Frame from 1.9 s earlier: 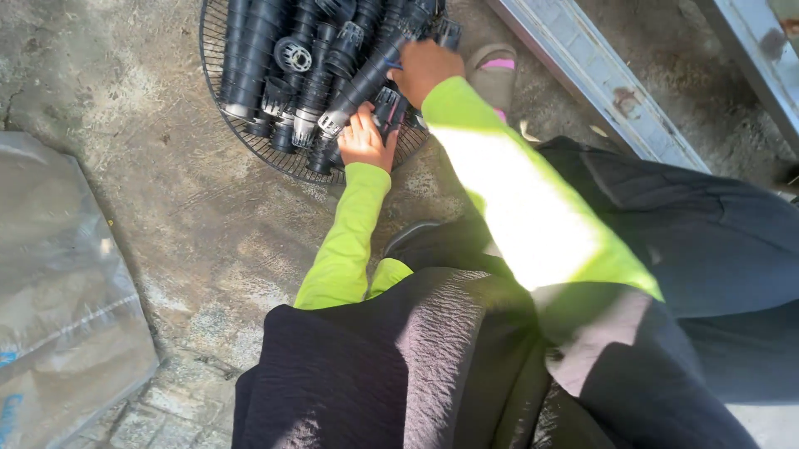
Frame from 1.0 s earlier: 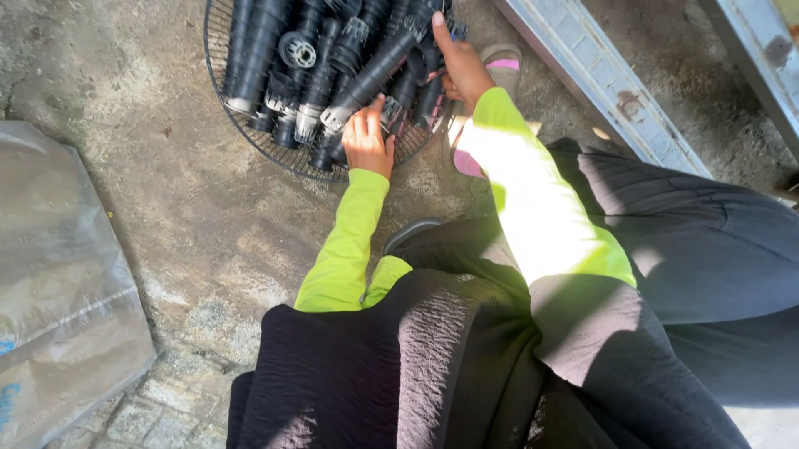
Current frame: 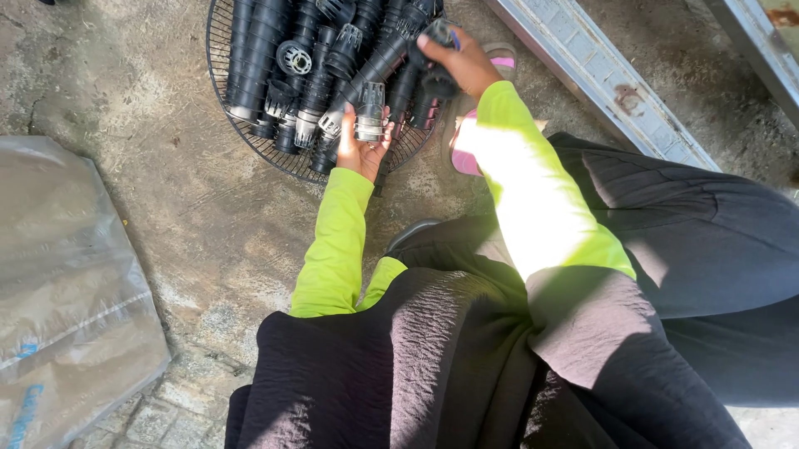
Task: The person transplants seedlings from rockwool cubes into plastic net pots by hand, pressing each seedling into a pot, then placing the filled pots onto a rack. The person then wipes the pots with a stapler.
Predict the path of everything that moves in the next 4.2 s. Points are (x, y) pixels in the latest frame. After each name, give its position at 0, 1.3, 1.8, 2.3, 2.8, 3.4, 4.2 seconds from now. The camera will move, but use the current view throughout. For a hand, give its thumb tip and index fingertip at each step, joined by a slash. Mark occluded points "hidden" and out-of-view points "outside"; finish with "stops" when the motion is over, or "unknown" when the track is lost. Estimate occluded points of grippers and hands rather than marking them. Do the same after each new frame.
black slotted net pot: (437, 80) (407, 98) (405, 99) (414, 102) (413, 105) (433, 85) (400, 105)
black slotted net pot: (370, 110) (377, 88) (380, 87) (383, 86) (381, 96) (360, 109) (350, 102)
blue plastic tweezers: (453, 39) (422, 54) (429, 56) (435, 61) (428, 62) (450, 48) (407, 65)
left hand: (350, 107)/(374, 106) (359, 80)/(365, 84) (364, 75)/(373, 86) (366, 73)/(377, 81) (361, 86)/(371, 88) (338, 106)/(342, 98) (322, 102)/(331, 98)
right hand: (424, 38)/(424, 40) (389, 61)/(390, 76) (397, 57)/(395, 73) (404, 60)/(400, 70) (396, 66)/(393, 74) (419, 44)/(427, 77) (373, 72)/(372, 74)

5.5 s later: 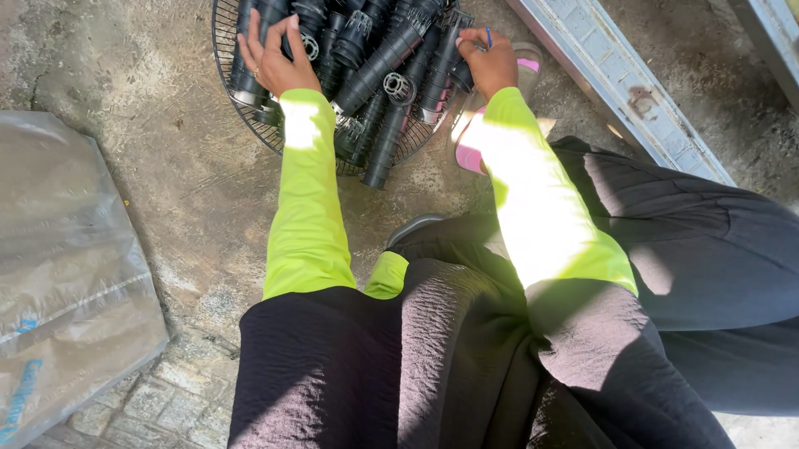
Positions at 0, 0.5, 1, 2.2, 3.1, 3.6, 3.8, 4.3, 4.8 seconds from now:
black slotted net pot: (462, 75) (476, 66) (472, 66) (474, 56) (479, 52) (477, 48) (471, 63) (462, 67) (453, 65)
short stack of black net pots: hidden hidden hidden hidden outside outside (387, 4) (398, 44) (343, 51)
blue plastic tweezers: (488, 39) (503, 33) (502, 36) (491, 69) (516, 42) (514, 40) (507, 39) (497, 39) (487, 35)
right hand: (461, 42)/(459, 44) (477, 31)/(474, 40) (475, 28)/(471, 46) (491, 19)/(472, 42) (499, 23)/(483, 38) (497, 20)/(481, 36) (488, 31)/(476, 44) (470, 27)/(458, 44) (460, 26)/(449, 41)

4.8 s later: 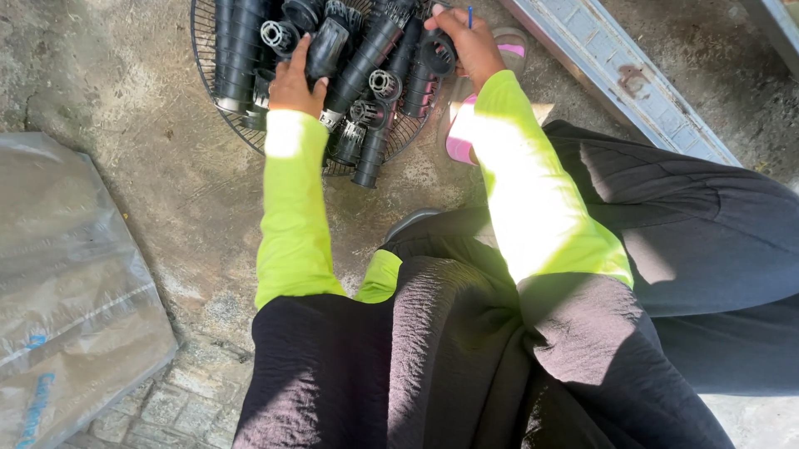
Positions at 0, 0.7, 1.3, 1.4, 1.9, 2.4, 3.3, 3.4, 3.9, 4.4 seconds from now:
black slotted net pot: (437, 54) (391, 16) hidden hidden hidden hidden outside outside (752, 31) (764, 31)
short stack of black net pots: (325, 50) (344, 31) hidden hidden hidden hidden hidden hidden hidden hidden
blue plastic tweezers: (469, 17) (409, 36) (356, 53) (346, 27) outside outside outside outside outside outside
left hand: (332, 87)/(313, 38) (330, 23)/outside (312, 16)/outside (309, 8)/outside outside outside (716, 39)/outside (732, 47)/outside (730, 86)/outside (739, 93)/outside
right hand: (439, 11)/(431, 28) (376, 12)/outside (341, 53)/(351, 30) (328, 41)/(345, 16) outside outside outside outside outside outside

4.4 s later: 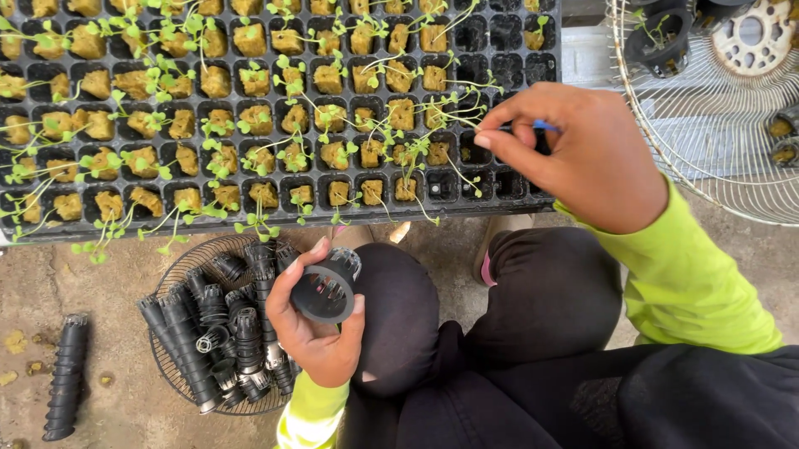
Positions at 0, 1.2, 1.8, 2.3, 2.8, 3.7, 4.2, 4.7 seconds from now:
black slotted net pot: (326, 288) (398, 275) (350, 280) (331, 291) (339, 292) (345, 287) (346, 288) (410, 288)
blue plastic tweezers: (539, 125) (618, 201) (627, 211) (659, 198) (642, 119) (494, 145) (478, 142) (492, 146)
left hand: (362, 299)/(297, 265) (419, 289)/(383, 252) (384, 294)/(294, 258) (366, 304)/(277, 277) (385, 302)/(286, 273) (389, 298)/(295, 268) (391, 298)/(297, 269) (456, 303)/(368, 241)
right hand: (487, 139)/(487, 125) (601, 170)/(610, 163) (605, 181)/(609, 176) (610, 167)/(610, 158) (579, 120)/(587, 85) (489, 142)/(493, 143) (478, 144)/(473, 140) (483, 160)/(478, 149)

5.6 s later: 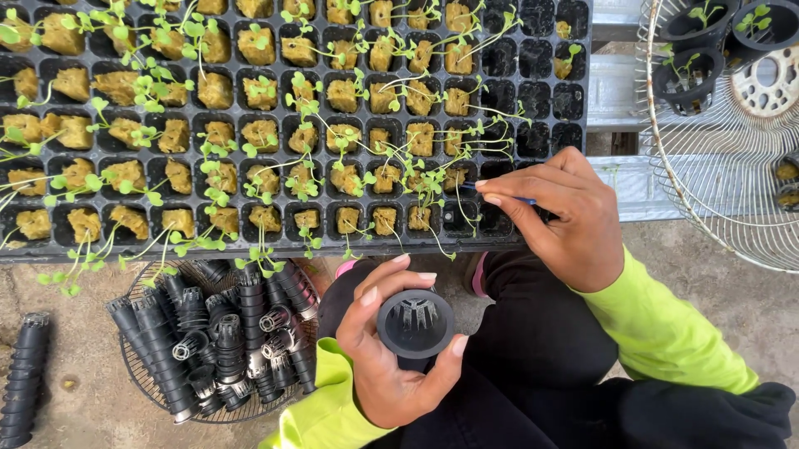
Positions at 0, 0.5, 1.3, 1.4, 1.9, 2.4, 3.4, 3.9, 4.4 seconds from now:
black slotted net pot: (415, 324) (410, 323) (416, 320) (416, 321) (401, 315) (397, 305) (471, 263) (476, 245) (469, 243)
blue plastic tweezers: (509, 195) (547, 186) (460, 184) (456, 185) (475, 174) (553, 138) (699, 222) (604, 237) (589, 234)
rockwool cube with seedling: (453, 178) (453, 178) (453, 178) (453, 178) (462, 180) (487, 186) (522, 207) (520, 182) (528, 186)
left hand: (458, 334)/(371, 286) (456, 334)/(366, 285) (461, 332)/(378, 285) (461, 333)/(378, 286) (444, 336)/(360, 274) (417, 322)/(407, 255) (502, 210)/(519, 186) (496, 188)/(517, 168) (484, 180)/(502, 173)
right hand: (496, 198)/(488, 186) (538, 187)/(532, 189) (473, 191)/(470, 180) (474, 191)/(477, 182) (477, 183)/(485, 168) (517, 194)/(512, 176) (597, 234)/(605, 190) (541, 230)/(568, 177) (535, 212)/(551, 172)

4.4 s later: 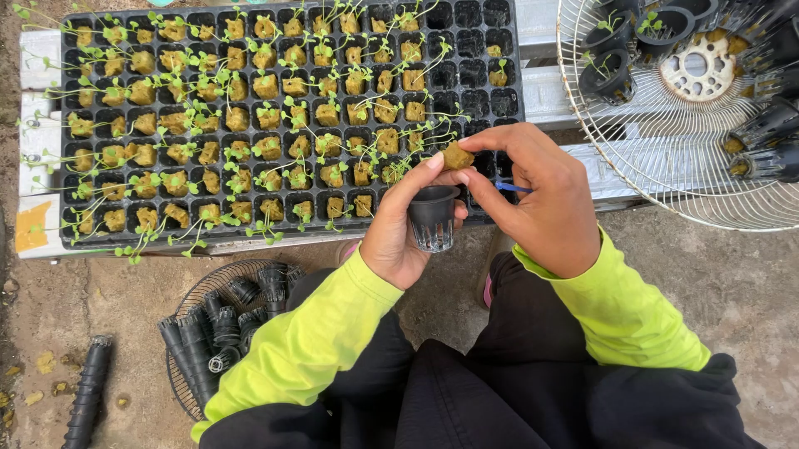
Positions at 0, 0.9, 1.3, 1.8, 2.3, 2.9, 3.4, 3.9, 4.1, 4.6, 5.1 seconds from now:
black slotted net pot: (433, 217) (434, 222) (405, 190) (421, 160) (446, 177) (462, 187) stops
blue plastic tweezers: (509, 187) (571, 135) (596, 124) (651, 137) (663, 141) (624, 174) (594, 211) (596, 212) (586, 209) (568, 210) (570, 199)
rockwool cube with seedling: (457, 156) (494, 127) (517, 109) (563, 106) (567, 108) (539, 135) (512, 164) (515, 166) (507, 167) (494, 178) (493, 178)
left hand: (433, 162)/(454, 162) (433, 163)/(449, 170) (389, 172)/(389, 128) (396, 151)/(405, 109) (470, 205)/(443, 152) (482, 209)/(460, 159) (480, 208)/(461, 152) (477, 208)/(455, 156) (476, 208)/(454, 156) (475, 208)/(455, 155) (474, 210)/(463, 163)
right hand: (467, 176)/(469, 142) (506, 143)/(499, 113) (530, 128)/(524, 96) (573, 127)/(578, 95) (579, 130)/(582, 96) (541, 151)/(551, 122) (520, 174)/(526, 143) (520, 176)/(529, 147) (515, 177)/(521, 152) (505, 191)/(506, 160) (505, 195)/(503, 160)

